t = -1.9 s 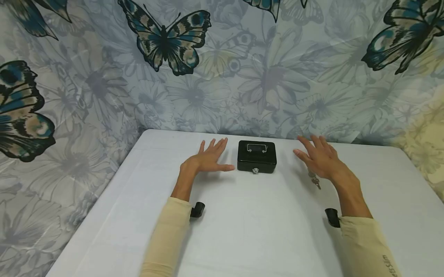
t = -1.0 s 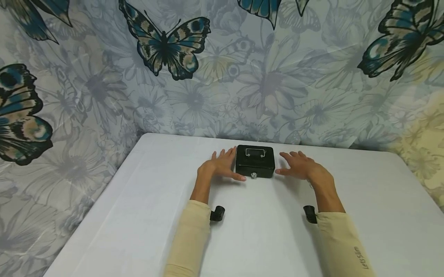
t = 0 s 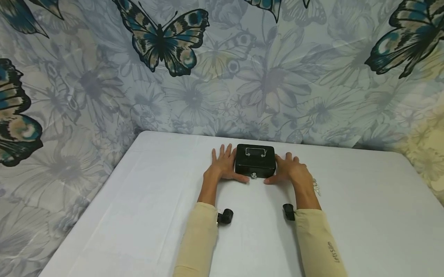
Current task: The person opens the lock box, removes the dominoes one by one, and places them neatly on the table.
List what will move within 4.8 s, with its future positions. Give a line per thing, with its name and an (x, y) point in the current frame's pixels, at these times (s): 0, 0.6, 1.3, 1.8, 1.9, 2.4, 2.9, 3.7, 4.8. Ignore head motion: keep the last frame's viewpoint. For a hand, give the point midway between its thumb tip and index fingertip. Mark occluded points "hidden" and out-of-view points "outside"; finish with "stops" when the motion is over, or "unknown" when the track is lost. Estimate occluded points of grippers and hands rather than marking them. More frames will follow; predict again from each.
right hand: (277, 169) (274, 168) (277, 168) (276, 167) (277, 167) (282, 163) (310, 168) (322, 182) (318, 186)

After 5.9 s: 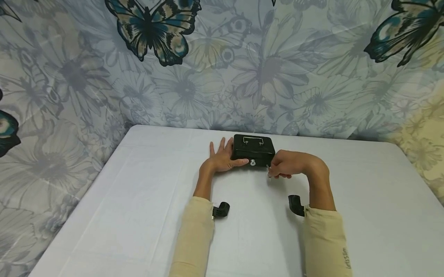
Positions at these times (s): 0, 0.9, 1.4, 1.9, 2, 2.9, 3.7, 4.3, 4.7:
small silver keys on a ring: (269, 172) (256, 172) (253, 169) stops
right hand: (282, 177) (266, 177) (265, 175) (262, 174) (261, 174) (263, 170) (263, 172) stops

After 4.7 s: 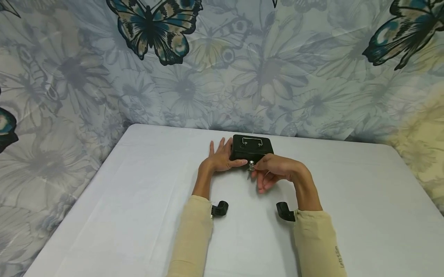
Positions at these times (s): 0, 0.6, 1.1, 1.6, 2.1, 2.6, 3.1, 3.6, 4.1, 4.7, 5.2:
right hand: (261, 175) (259, 174) (259, 172) (259, 171) (261, 176) (277, 159) (282, 141) (281, 136) (266, 151) (265, 155) (265, 157)

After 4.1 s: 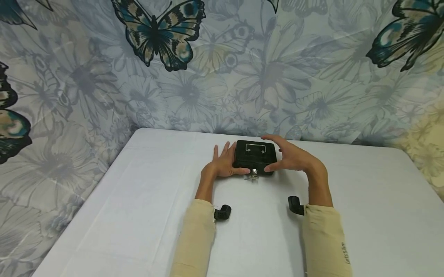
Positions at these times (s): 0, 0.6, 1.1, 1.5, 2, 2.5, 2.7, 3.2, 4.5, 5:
right hand: (269, 153) (268, 157) (268, 159) (269, 160) (269, 159) (272, 155) (273, 153) (275, 145) (281, 129) (284, 130)

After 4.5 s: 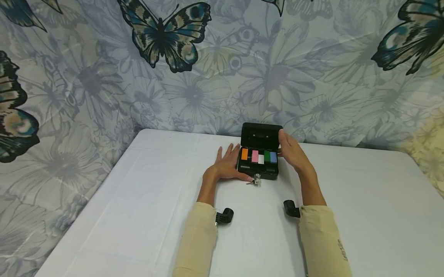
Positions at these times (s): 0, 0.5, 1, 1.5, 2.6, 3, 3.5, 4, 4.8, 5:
right hand: (286, 131) (288, 132) (302, 128) (304, 129) (285, 137) (281, 141) (278, 147) (275, 152) stops

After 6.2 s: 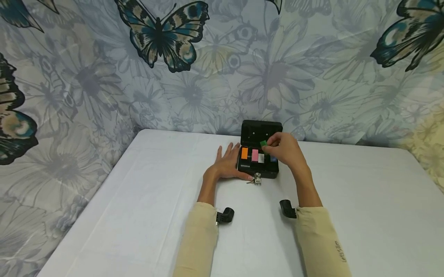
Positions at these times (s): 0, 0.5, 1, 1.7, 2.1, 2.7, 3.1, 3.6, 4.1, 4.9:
green domino: (264, 146) (275, 144) (287, 148) (298, 160) (299, 164) stops
right hand: (273, 147) (281, 142) (292, 145) (305, 157) (307, 161) (307, 163) (306, 163) (307, 161) (299, 154) (286, 152)

